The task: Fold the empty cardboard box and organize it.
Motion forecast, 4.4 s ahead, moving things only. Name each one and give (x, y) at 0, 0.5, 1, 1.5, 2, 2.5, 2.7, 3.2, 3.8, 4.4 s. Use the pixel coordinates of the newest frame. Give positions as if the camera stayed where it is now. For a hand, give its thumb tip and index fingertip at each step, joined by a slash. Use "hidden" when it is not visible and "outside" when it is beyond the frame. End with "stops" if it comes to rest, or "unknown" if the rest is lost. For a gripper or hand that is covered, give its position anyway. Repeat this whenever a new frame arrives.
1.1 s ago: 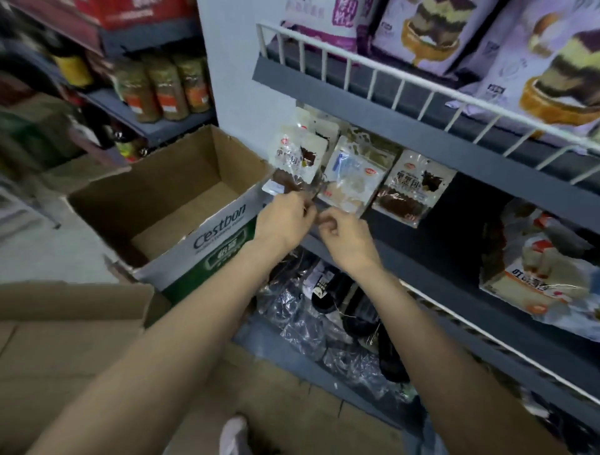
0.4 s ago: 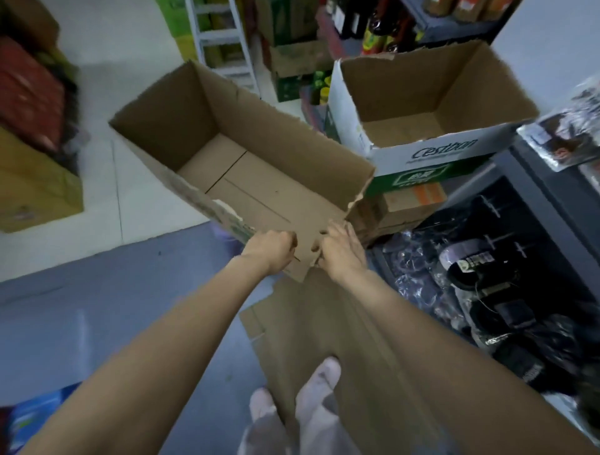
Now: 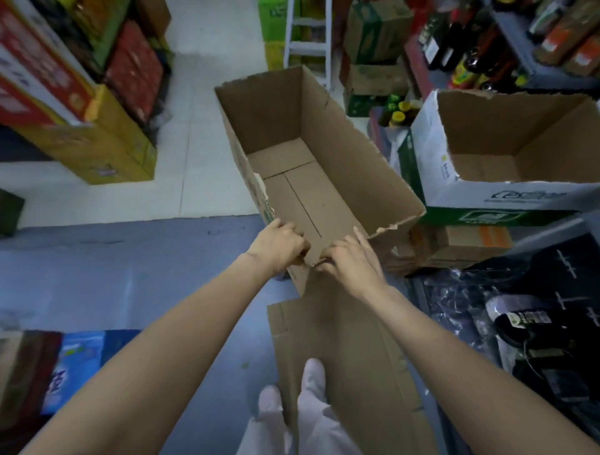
brown open cardboard box: (305, 178) (64, 224) outside outside outside outside outside stops
white and green C'estbon box: (506, 158) (506, 158) (506, 158) (506, 158) (506, 158) (506, 158) (506, 158) (506, 158) (516, 144) (403, 126)
left hand: (303, 254)/(302, 248) (133, 258)/(134, 258) outside outside outside outside outside (242, 170)/(247, 174) (428, 152)/(453, 124) (381, 133)/(382, 129)
right hand: (315, 259)/(317, 253) (150, 265)/(162, 264) outside outside outside outside outside (284, 178)/(279, 172) (455, 163)/(452, 156) (422, 170)/(412, 164)

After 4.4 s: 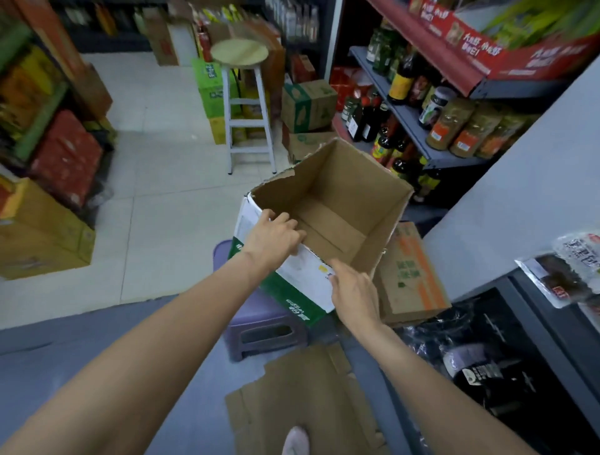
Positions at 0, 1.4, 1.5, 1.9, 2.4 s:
left hand: (295, 241)/(297, 234) outside outside outside outside
right hand: (338, 274)/(329, 268) outside outside outside outside

